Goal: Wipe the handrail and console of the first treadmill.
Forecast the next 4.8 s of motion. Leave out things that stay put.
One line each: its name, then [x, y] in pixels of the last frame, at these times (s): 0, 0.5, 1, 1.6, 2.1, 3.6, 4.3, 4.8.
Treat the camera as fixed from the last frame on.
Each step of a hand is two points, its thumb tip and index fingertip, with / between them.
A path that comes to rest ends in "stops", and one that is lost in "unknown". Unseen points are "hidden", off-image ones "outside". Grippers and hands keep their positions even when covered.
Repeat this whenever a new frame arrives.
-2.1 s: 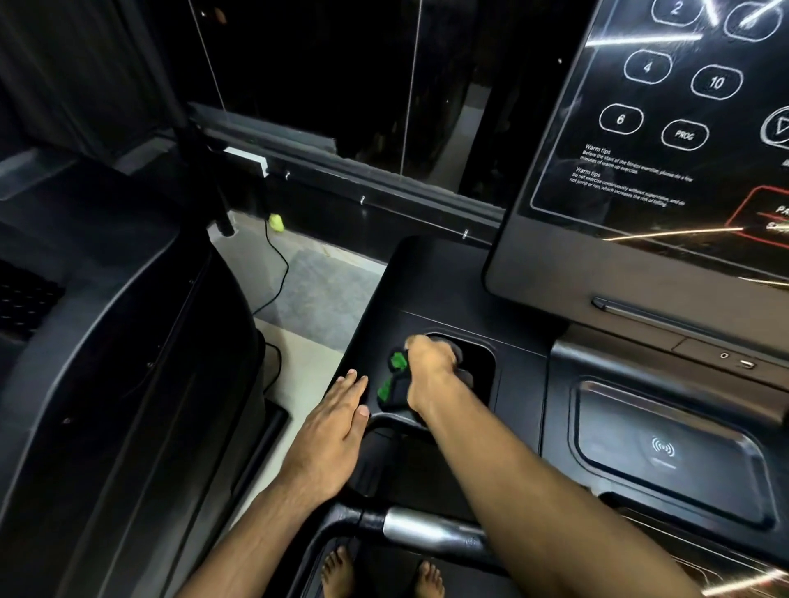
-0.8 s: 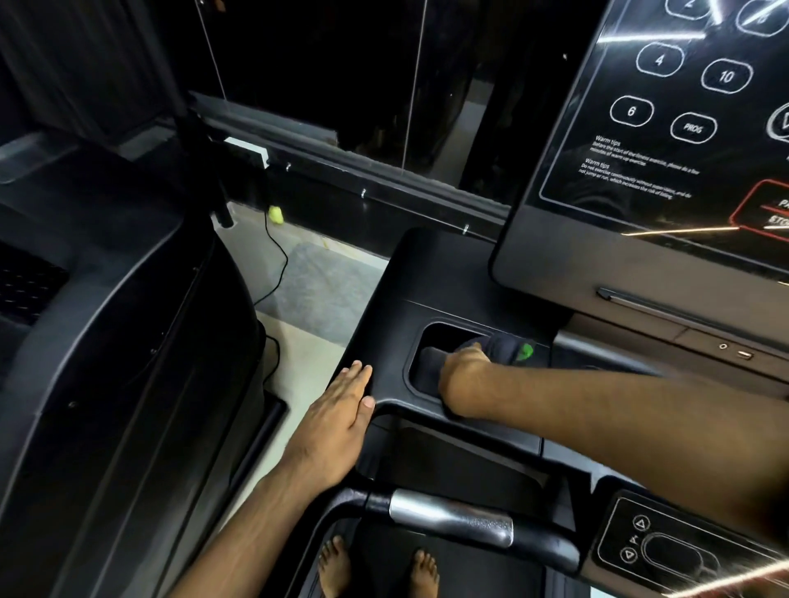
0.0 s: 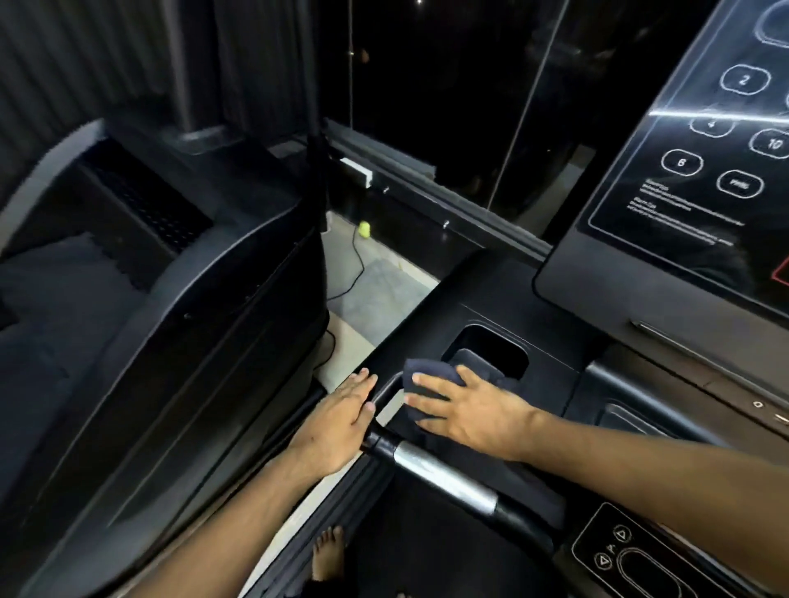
dark blue and green cleaning cloth: [429, 385] [435, 379] [455, 396] [481, 434] [440, 375] [438, 443] [463, 493] [389, 453]
left hand: [371, 398]/[373, 368] [354, 425]/[352, 391] [353, 426]/[351, 391] [349, 438]/[351, 400] [345, 443]/[350, 404] [332, 457]/[343, 417] stops
right hand: [466, 430]/[421, 421] [447, 424]/[421, 422] [455, 441]/[431, 429] [533, 472]/[507, 463] [451, 416]/[416, 409] [421, 461]/[443, 452] [475, 543]/[426, 502] [422, 516]/[375, 484]

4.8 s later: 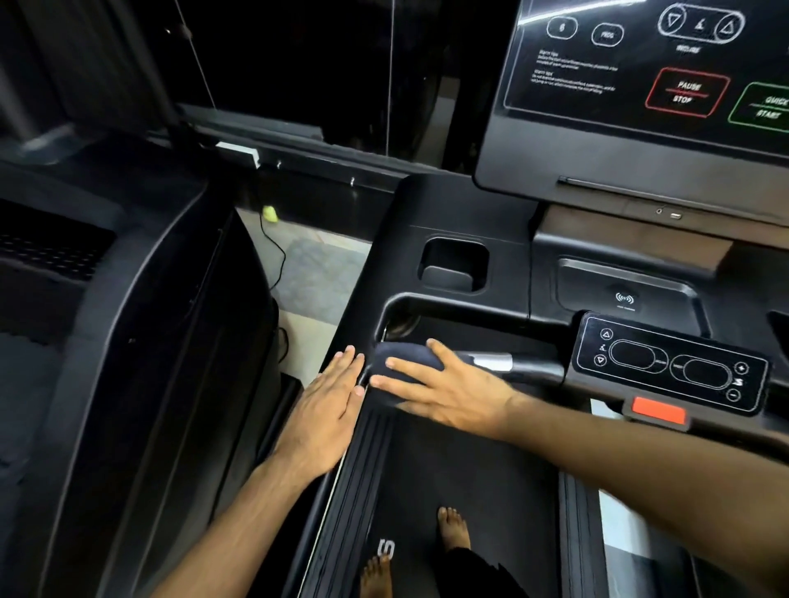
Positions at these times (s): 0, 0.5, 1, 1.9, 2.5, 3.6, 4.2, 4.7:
dark blue and green cleaning cloth: [404, 367] [402, 355] [499, 366] [470, 385] [372, 425] [347, 438] [330, 482] [314, 532]
left hand: [358, 385]/[358, 350] [357, 382]/[358, 349] [366, 377]/[361, 346] [366, 380]/[369, 346] [359, 381]/[365, 354] [336, 423]/[335, 393] [315, 468]/[318, 431] [293, 520]/[302, 476]
right hand: [451, 404]/[402, 395] [412, 374]/[399, 340] [469, 361]/[458, 335] [489, 382]/[513, 375] [366, 428]/[373, 386] [353, 424]/[372, 399] [339, 462]/[360, 432] [320, 512]/[346, 469]

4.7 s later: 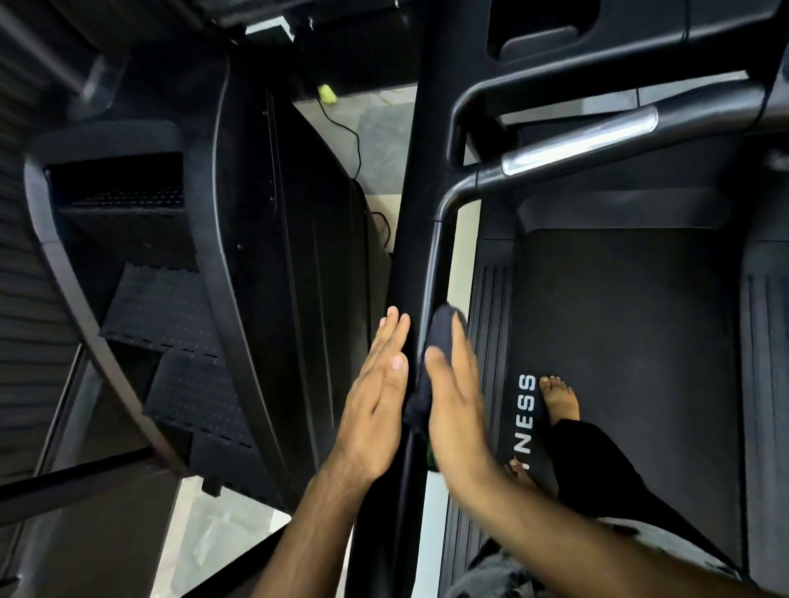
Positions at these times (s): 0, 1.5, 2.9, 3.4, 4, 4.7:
dark blue and green cleaning cloth: [430, 364] [422, 486] outside [430, 521] [435, 455] [442, 408]
left hand: [400, 354]/[404, 318] [380, 483]/[387, 425] [377, 580]/[375, 509] [381, 564]/[379, 495] [404, 495]/[392, 433] [415, 408]/[400, 356]
right hand: [430, 345]/[450, 305] [416, 491]/[433, 436] [424, 558]/[416, 522] [423, 506]/[429, 468] [433, 446]/[441, 412] [436, 379]/[434, 357]

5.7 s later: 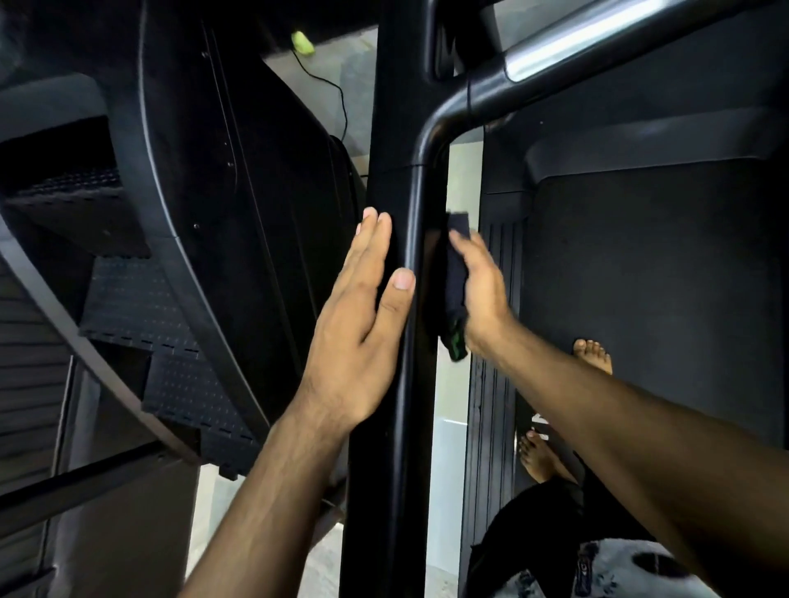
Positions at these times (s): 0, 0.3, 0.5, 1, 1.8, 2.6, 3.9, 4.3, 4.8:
dark blue and green cleaning cloth: [455, 286] [449, 277] [452, 227] [438, 241] outside outside [373, 522] [369, 551] [369, 434]
left hand: [405, 272]/[382, 217] [415, 260]/[388, 204] [413, 224]/[389, 175] [366, 270]/[342, 223] outside outside outside outside/[327, 584] [349, 581]/[328, 542]
right hand: [451, 224]/[444, 216] [445, 226]/[434, 224] [449, 161]/[445, 155] [420, 258]/[418, 152] outside outside [324, 546]/[348, 517] [339, 565]/[346, 537] [328, 468]/[353, 438]

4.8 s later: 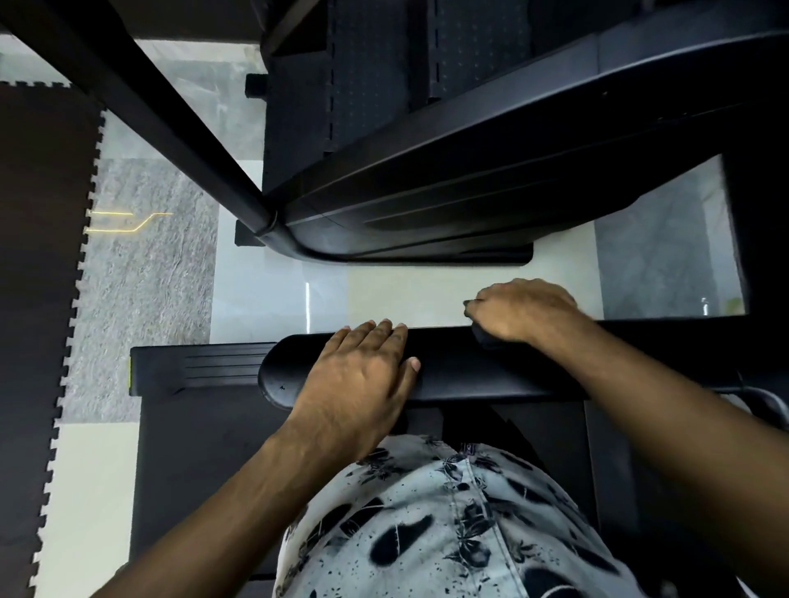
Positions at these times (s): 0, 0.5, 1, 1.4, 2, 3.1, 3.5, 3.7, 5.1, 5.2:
dark blue and green cleaning cloth: [483, 333] [491, 333] [524, 336] [561, 334] [624, 338] [742, 331] [771, 319] [762, 321] outside outside
left hand: [419, 358]/[409, 317] [453, 346]/[441, 308] [509, 345]/[484, 310] [550, 339]/[524, 309] [635, 339]/[591, 309] [779, 334]/[718, 304] outside/[745, 297] outside/[757, 295] outside outside
right hand: [458, 304]/[459, 308] [487, 296]/[484, 298] [528, 312]/[518, 305] [578, 295]/[572, 297] [646, 290]/[631, 292] [748, 304]/[709, 296] [761, 289]/[732, 290] [766, 300]/[728, 292] outside outside

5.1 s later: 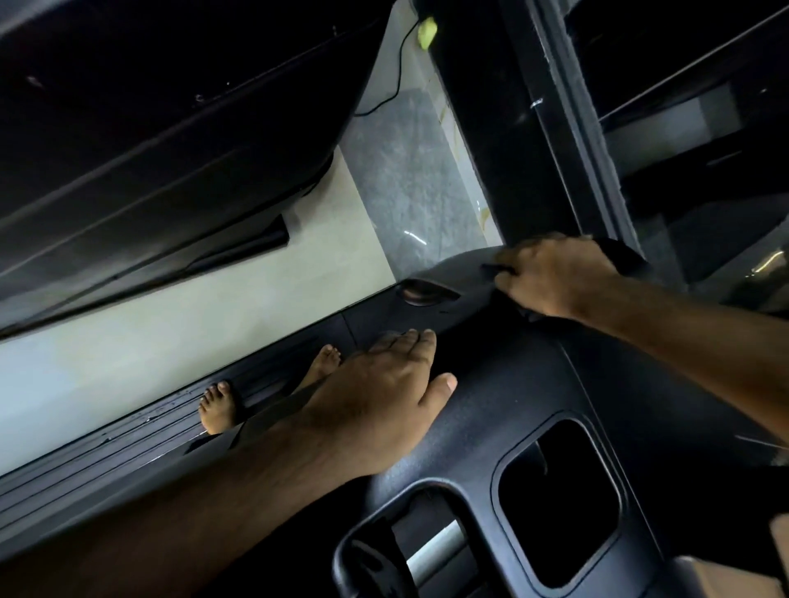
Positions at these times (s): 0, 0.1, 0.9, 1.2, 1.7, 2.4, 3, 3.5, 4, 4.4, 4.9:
dark blue and green cleaning cloth: [508, 284] [472, 329] [553, 242] [577, 232] [587, 347] outside outside outside outside outside outside
left hand: [456, 374]/[430, 331] [459, 370]/[434, 326] [513, 325]/[496, 285] [509, 322]/[505, 285] [475, 365]/[484, 320] outside outside outside outside outside outside
right hand: [488, 267]/[481, 251] [466, 307]/[446, 283] [529, 249]/[525, 236] [567, 240]/[584, 221] [519, 377]/[580, 323] outside outside outside outside outside outside

